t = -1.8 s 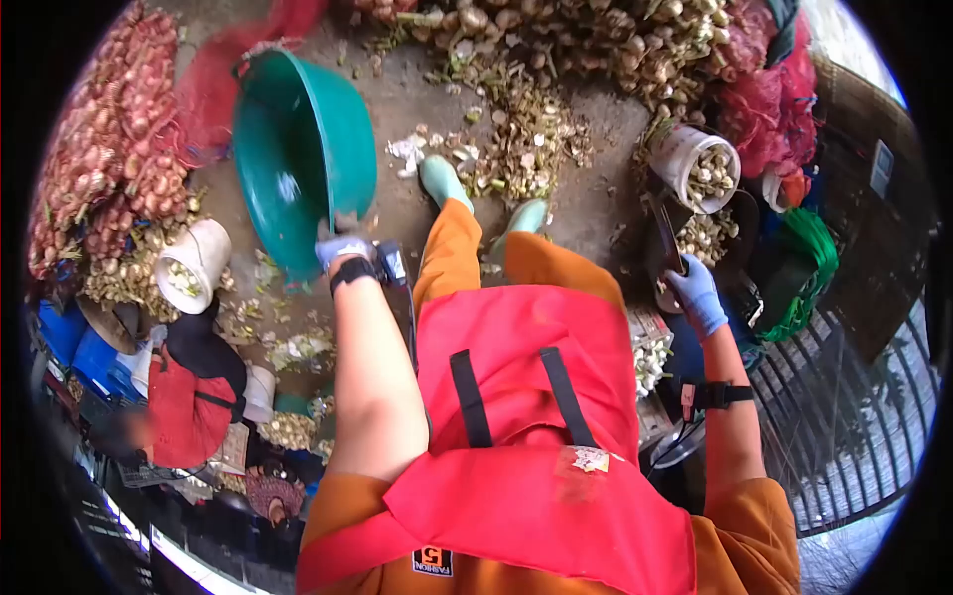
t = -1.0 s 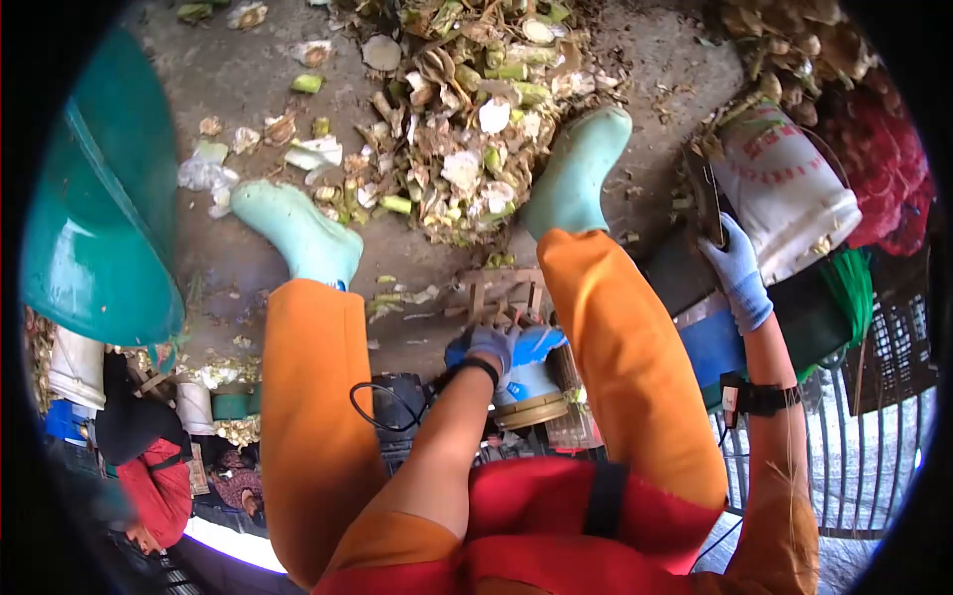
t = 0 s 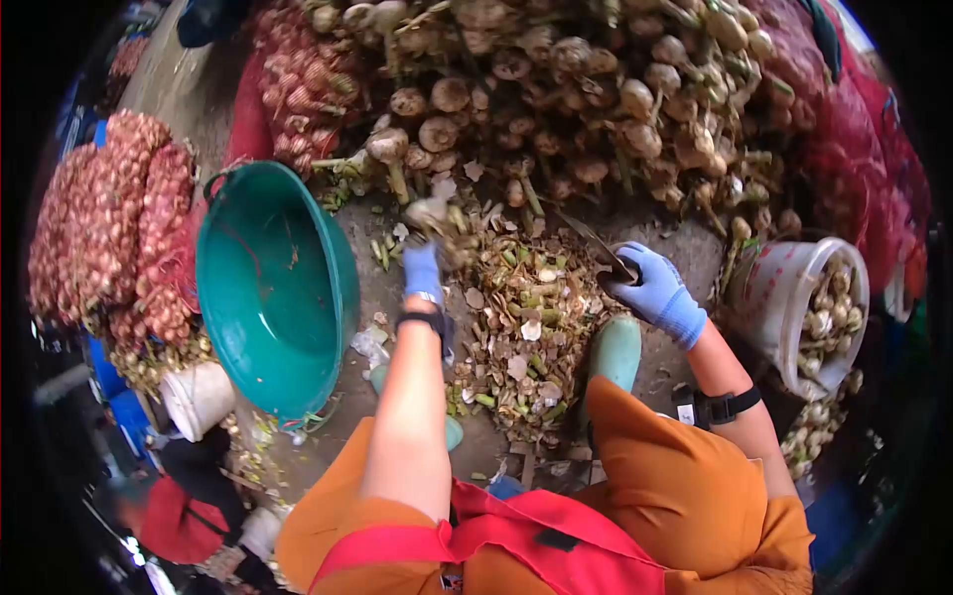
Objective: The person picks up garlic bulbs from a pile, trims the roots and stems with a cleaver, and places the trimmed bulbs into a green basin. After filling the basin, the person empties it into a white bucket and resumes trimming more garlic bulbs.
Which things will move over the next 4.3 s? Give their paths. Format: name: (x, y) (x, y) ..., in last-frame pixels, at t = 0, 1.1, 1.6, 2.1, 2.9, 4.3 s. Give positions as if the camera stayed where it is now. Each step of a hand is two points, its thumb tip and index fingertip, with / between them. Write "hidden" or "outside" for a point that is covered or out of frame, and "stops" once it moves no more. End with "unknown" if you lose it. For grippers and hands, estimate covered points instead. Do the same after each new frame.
steel cleaver: (599, 250) (619, 270) (576, 242) (564, 347) (591, 244) (575, 238)
garlic bulb: (429, 214) (585, 370) (356, 327) (312, 321) stops
garlic bulb: hidden hidden hidden (500, 292) (550, 342) (317, 306)
left hand: (434, 237)/(429, 229) (636, 397)/(595, 329) (357, 330)/(391, 305) (522, 303)/(530, 290) (576, 360)/(548, 311) (539, 317)/(505, 277)
right hand: (606, 284)/(608, 261) (610, 283)/(615, 282) (602, 270)/(598, 254) (565, 367)/(569, 348) (607, 285)/(609, 281) (570, 308)/(563, 313)

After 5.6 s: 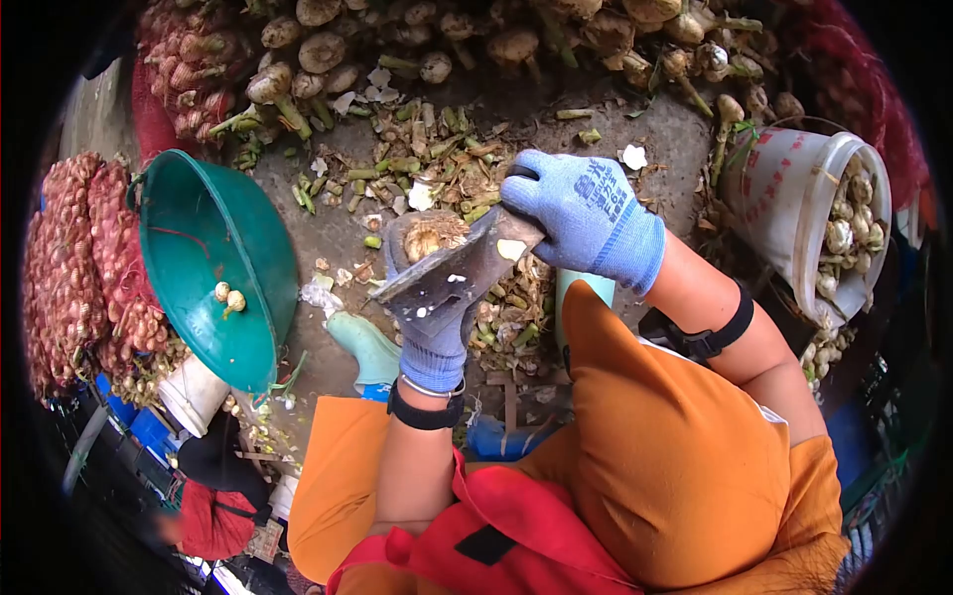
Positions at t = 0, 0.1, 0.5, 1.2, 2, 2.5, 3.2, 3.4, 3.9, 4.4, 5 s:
steel cleaver: (454, 271) (464, 218) (512, 113) (463, 210) (456, 114) (452, 266) (449, 215) (567, 133) (480, 102) (460, 52) (498, 92)
garlic bulb: (433, 238) (442, 258) (472, 219) (415, 228) (264, 262) hidden hidden hidden hidden hidden hidden
garlic bulb: hidden hidden hidden hidden hidden (451, 215) (456, 249) (337, 272) (291, 272) (187, 226) (187, 226)
left hand: (470, 283)/(424, 242) (488, 269)/(435, 228) (522, 249)/(425, 169) (378, 218)/(437, 198) (330, 202)/(368, 166) (501, 244)/(444, 187) (468, 234)/(455, 211) (346, 264)/(329, 243) (274, 282)/(276, 253) (380, 225)/(393, 198) (493, 210)/(447, 170)
right hand: (523, 230)/(515, 201) (534, 204)/(527, 186) (497, 198)/(496, 208) (514, 204)/(513, 178) (500, 128)/(503, 112) (523, 234)/(518, 209) (512, 218)/(506, 198) (579, 149)/(582, 138) (553, 103)/(554, 76) (546, 43)/(548, 30) (497, 168)/(495, 167)

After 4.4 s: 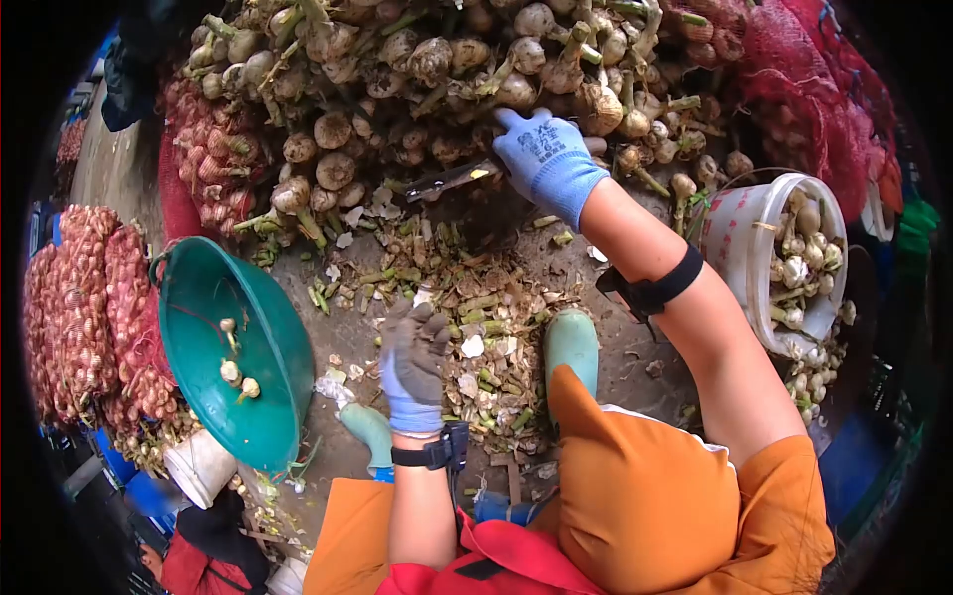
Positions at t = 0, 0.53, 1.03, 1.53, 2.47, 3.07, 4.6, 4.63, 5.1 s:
steel cleaver: (450, 181) (481, 217) (464, 376) (502, 240) (482, 361) (536, 236) (450, 360) (447, 365) (517, 221)
garlic bulb: hidden (451, 290) (459, 330) (492, 327) (248, 327) stops
garlic bulb: hidden (508, 164) (463, 249) (469, 277) (482, 327) (502, 367) (264, 362) stops
left hand: (394, 328)/(403, 306) (484, 312)/(445, 281) (511, 354)/(448, 306) (515, 367)/(459, 306) (520, 350)/(469, 305) (542, 386)/(494, 334) (488, 334)/(448, 292) (486, 337)/(446, 297) (503, 351)/(454, 304)
right hand: (516, 169)/(517, 156) (484, 280)/(483, 278) (522, 345)/(513, 318) (512, 302)/(511, 300) (531, 331)/(523, 311) (557, 282)/(560, 271) (503, 329)/(495, 308) (504, 333)/(495, 311) (515, 276)/(520, 271)

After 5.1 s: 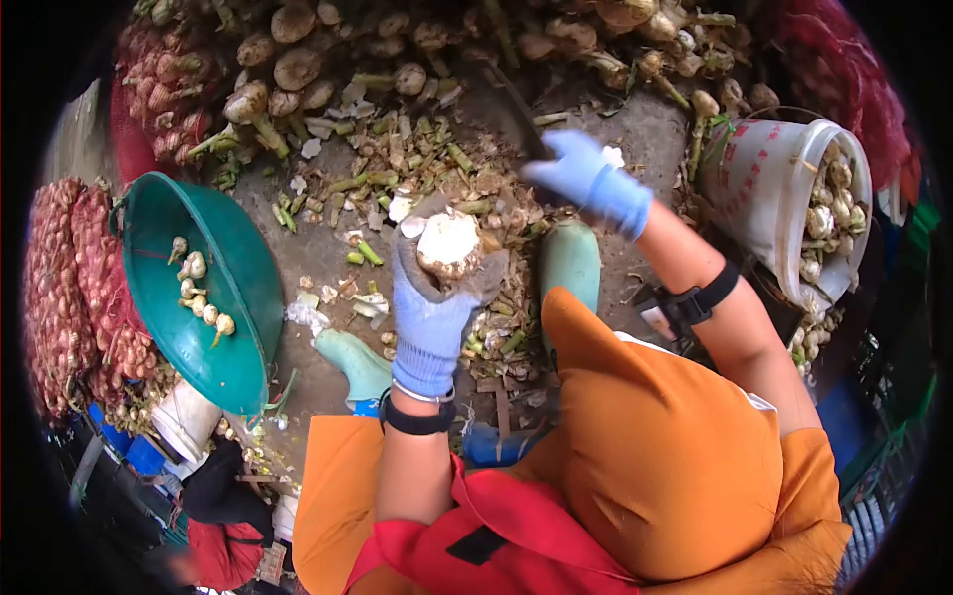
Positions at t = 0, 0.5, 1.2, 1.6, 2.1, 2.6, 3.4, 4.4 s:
steel cleaver: (517, 113) (470, 195) (422, 302) (422, 289) (470, 143) (422, 137) (431, 313) (427, 303)
garlic bulb: (448, 244) (417, 246) hidden hidden hidden hidden hidden hidden
garlic bulb: hidden hidden (397, 187) (423, 236) (464, 248) (163, 357) hidden hidden
garlic bulb: hidden hidden hidden (484, 115) (484, 115) (457, 178) (426, 264) (424, 245)
left hand: (499, 268)/(437, 209) (405, 254)/(384, 223) (432, 209)/(422, 181) (479, 265)/(411, 209) (499, 270)/(437, 200) (238, 300)/(258, 236) (431, 261)/(430, 239) (471, 260)/(415, 216)
right hand: (513, 176)/(518, 171) (518, 198)/(514, 180) (479, 273)/(482, 255) (502, 255)/(490, 219) (487, 216)/(485, 212) (475, 140)/(470, 122) (492, 250)/(485, 225) (498, 263)/(486, 233)

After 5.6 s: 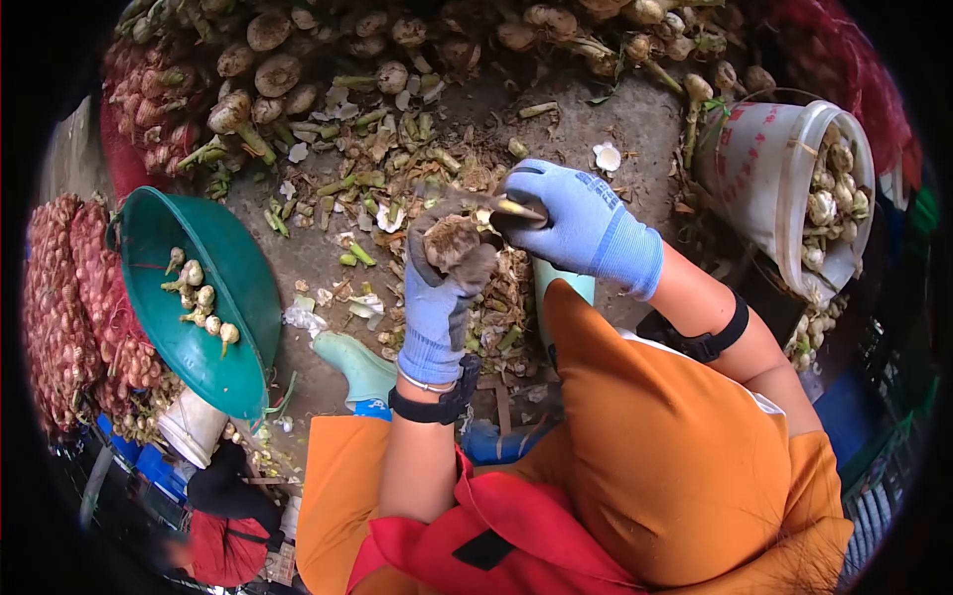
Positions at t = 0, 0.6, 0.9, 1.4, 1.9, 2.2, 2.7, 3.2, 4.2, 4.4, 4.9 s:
steel cleaver: (484, 204) (450, 268) (485, 132) (544, 96) (482, 72) (430, 115) (437, 289) (473, 129) (447, 306) (445, 312) (435, 267)
garlic bulb: (451, 242) (446, 240) (488, 228) (212, 293) hidden hidden hidden hidden hidden hidden hidden
garlic bulb: hidden hidden hidden outside outside (479, 101) (428, 247) (466, 250) (238, 345) stops
garlic bulb: hidden hidden hidden hidden hidden hidden (586, 112) (586, 112) (452, 245) (445, 251) (414, 252)
left hand: (478, 254)/(444, 211) (472, 269)/(449, 245) (524, 254)/(451, 186) (221, 310)/(246, 253) (418, 227)/(428, 197) (470, 238)/(412, 194) (478, 275)/(413, 232) (484, 267)/(453, 217) (476, 273)/(436, 215) (492, 285)/(422, 224) (429, 278)/(416, 253)
right hand: (511, 236)/(506, 209) (510, 225)/(504, 200) (498, 204)/(503, 211) (568, 123)/(568, 109) (553, 65)/(546, 44) (496, 140)/(487, 115) (506, 252)/(494, 222) (484, 218)/(497, 220) (518, 261)/(505, 232) (515, 270)/(500, 238) (492, 236)/(488, 215)

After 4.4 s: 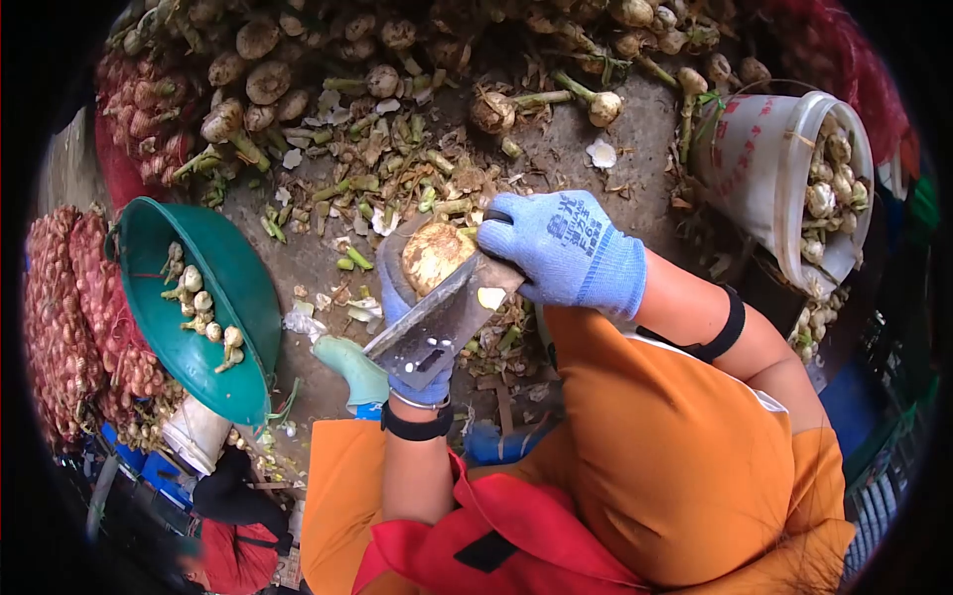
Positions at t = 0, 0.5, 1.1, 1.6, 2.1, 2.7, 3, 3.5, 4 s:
steel cleaver: (441, 315) (430, 270) (499, 172) (434, 144) (425, 285) (515, 149) (487, 120) (554, 115) (453, 294)
garlic bulb: (438, 254) (408, 256) (406, 273) (193, 286) (193, 286) hidden hidden hidden hidden
garlic bulb: (491, 112) (491, 112) (491, 112) (416, 219) (420, 243) (432, 320) (476, 233) (197, 308) (194, 304)
garlic bulb: (605, 107) (605, 107) (605, 107) (605, 107) (605, 107) (605, 107) (605, 107) (602, 110) (457, 234)
left hand: (487, 287)/(415, 228) (424, 282)/(411, 256) (391, 268)/(372, 227) (456, 245)/(399, 200) (460, 286)/(416, 246) (430, 291)/(428, 255) (500, 256)/(437, 193) (307, 279)/(333, 199) (506, 259)/(449, 206)
right hand: (509, 271)/(493, 240) (486, 237)/(482, 216) (540, 188)/(533, 172) (446, 237)/(456, 231) (488, 240)/(477, 216) (519, 174)/(517, 168) (494, 208)/(495, 202) (595, 135)/(590, 110) (519, 253)/(507, 224)

